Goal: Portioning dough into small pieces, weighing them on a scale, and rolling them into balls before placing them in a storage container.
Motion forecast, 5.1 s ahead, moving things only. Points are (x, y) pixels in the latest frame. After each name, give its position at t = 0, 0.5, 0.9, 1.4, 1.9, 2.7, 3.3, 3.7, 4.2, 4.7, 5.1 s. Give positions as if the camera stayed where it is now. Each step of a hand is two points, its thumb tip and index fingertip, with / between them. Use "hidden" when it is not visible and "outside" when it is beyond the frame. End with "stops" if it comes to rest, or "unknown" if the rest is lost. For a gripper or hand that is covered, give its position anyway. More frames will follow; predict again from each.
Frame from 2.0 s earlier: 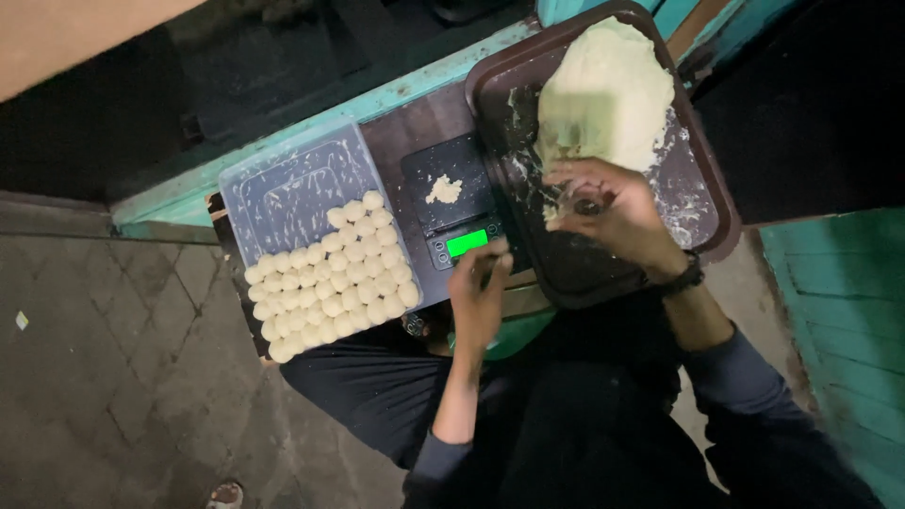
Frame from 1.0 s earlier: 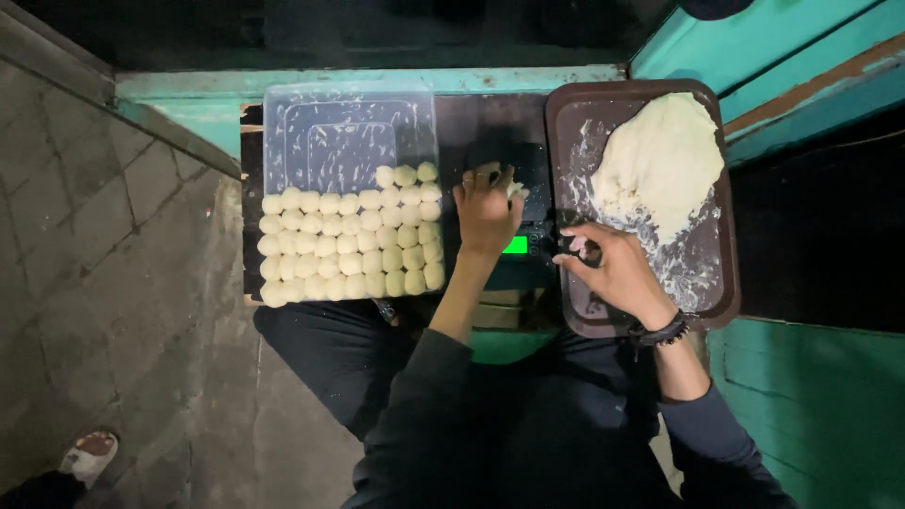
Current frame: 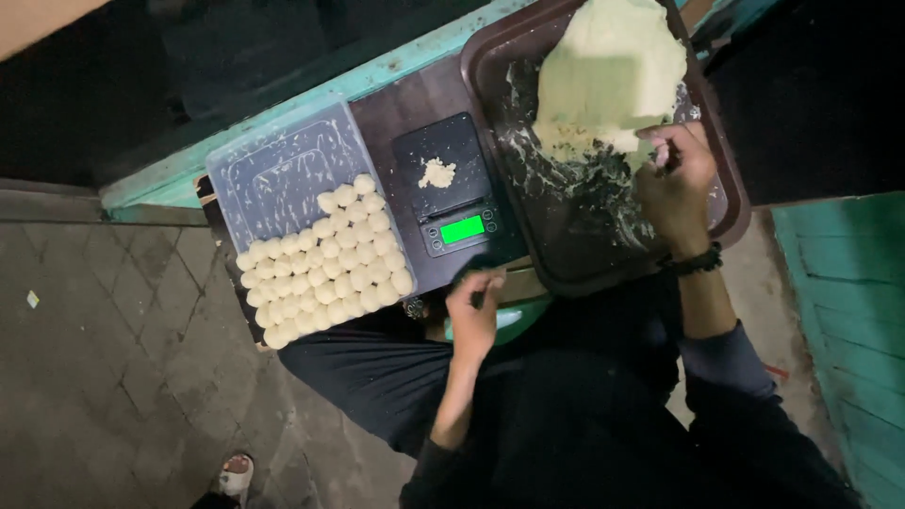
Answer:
small dough portion: (437, 174) (437, 174) (437, 174) (437, 174) (437, 174) (437, 174) (431, 177) (444, 171) (410, 203) (421, 231) hidden
left hand: (501, 279)/(506, 277) (492, 281)/(501, 277) (472, 285)/(478, 277) (464, 279)/(471, 272) (460, 284)/(466, 277) (466, 287)/(471, 278) (461, 286)/(468, 278) (449, 287)/(455, 278) (378, 228)/(389, 204) (366, 231)/(395, 188) (331, 255)/(370, 181)
right hand: (652, 162)/(643, 133) (591, 152)/(596, 135) (589, 136)/(592, 122) (516, 141)/(500, 128) (448, 182)/(444, 179) (443, 148)/(426, 128) (435, 194)/(411, 163) (444, 177)/(442, 173) (406, 217)/(382, 160) (441, 198)/(428, 129) (355, 394)/(329, 283)

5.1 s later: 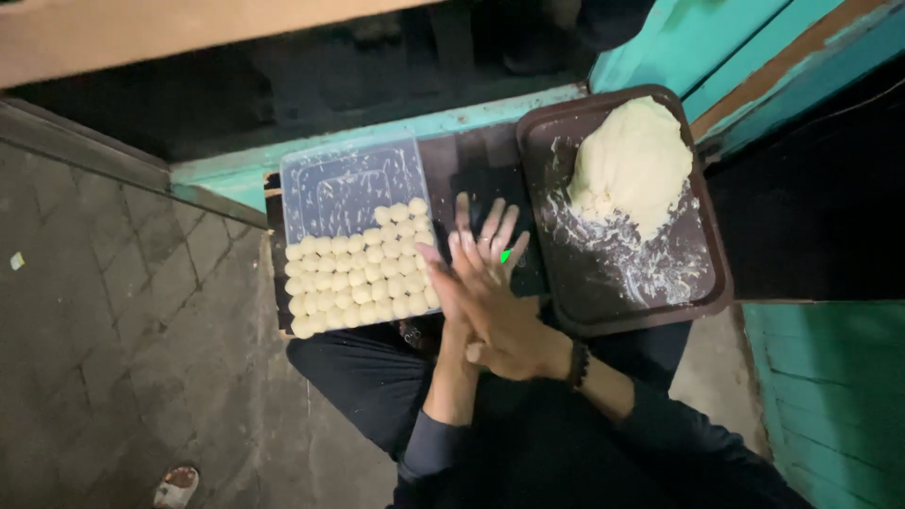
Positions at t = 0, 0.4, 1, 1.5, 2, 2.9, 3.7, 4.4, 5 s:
left hand: (417, 247)/(459, 196) (430, 238)/(483, 200) (435, 237)/(480, 194) (427, 245)/(485, 198) (444, 274)/(460, 203) (442, 243)/(470, 214) (368, 274)/(367, 269) (438, 294)/(444, 290) (437, 280)/(441, 274)
right hand: (446, 348)/(438, 259) (484, 314)/(467, 212) (477, 232)/(512, 204) (450, 401)/(403, 286) (412, 346)/(405, 256) (457, 274)/(462, 206) (691, 179)/(694, 179) (570, 211)/(565, 198) (481, 231)/(484, 214)

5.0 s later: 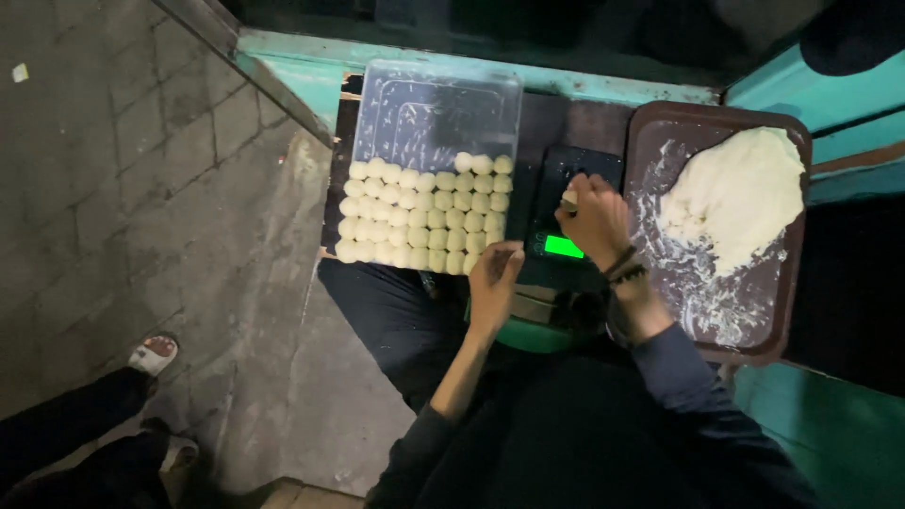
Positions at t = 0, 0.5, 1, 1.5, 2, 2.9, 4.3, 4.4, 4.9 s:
small dough portion: (570, 199) (445, 190) (446, 157) stops
small dough portion: hidden hidden hidden hidden hidden (635, 255) (590, 184) (589, 182) (579, 183)
left hand: (518, 250)/(521, 244) (464, 197)/(454, 174) (444, 163)/(445, 129) (585, 296)/(591, 275) (608, 335)/(622, 323) (651, 265)/(654, 242) (586, 184)/(603, 157) (580, 189)/(598, 157) (571, 175)/(576, 158)
right hand: (562, 210)/(572, 193) (518, 250)/(527, 196) (659, 253)/(682, 227) (699, 234)/(726, 209) (665, 224)/(671, 221) (673, 256)/(642, 242) (703, 243)/(707, 232) (723, 246)/(721, 239) (717, 243)/(737, 226)

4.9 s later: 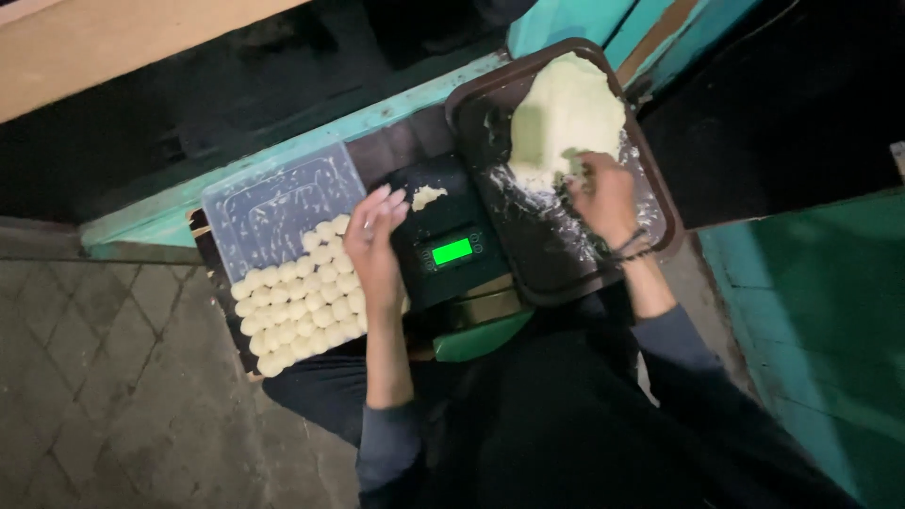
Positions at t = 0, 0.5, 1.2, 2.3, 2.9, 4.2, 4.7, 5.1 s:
pinch of dough: hidden hidden (529, 156) (479, 228) hidden hidden hidden hidden
left hand: (389, 208)/(387, 191) (465, 305)/(468, 302) (440, 270)/(445, 259) (499, 235)/(479, 212) (456, 219)/(439, 200) (534, 304)/(531, 288) (543, 307)/(537, 284) (537, 278)/(528, 263)
right hand: (569, 180)/(574, 158) (543, 174)/(543, 162) (540, 152)/(526, 145) (546, 181)/(494, 170) (529, 188)/(514, 180) (535, 165)/(535, 157) (565, 123)/(551, 125) (564, 119)/(573, 70)

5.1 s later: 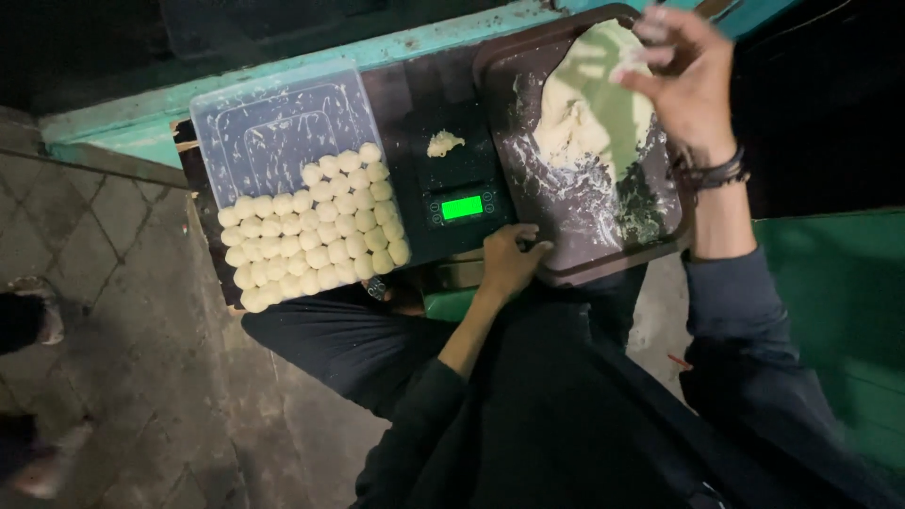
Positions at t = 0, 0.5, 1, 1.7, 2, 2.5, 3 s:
pinch of dough: (632, 64) (570, 174) (534, 197) (508, 240) (491, 208) hidden hidden
left hand: (546, 244)/(538, 228) (546, 199)/(536, 191) (527, 200)/(528, 192) (501, 240)/(495, 228) (475, 212)/(475, 207) (468, 149)/(451, 137) (536, 151)/(529, 127)
right hand: (617, 72)/(643, 15) (561, 191)/(583, 125) (533, 226)/(518, 167) (517, 275)/(497, 220) (524, 238)/(506, 182) (540, 188)/(534, 151) (602, 147)/(546, 123)

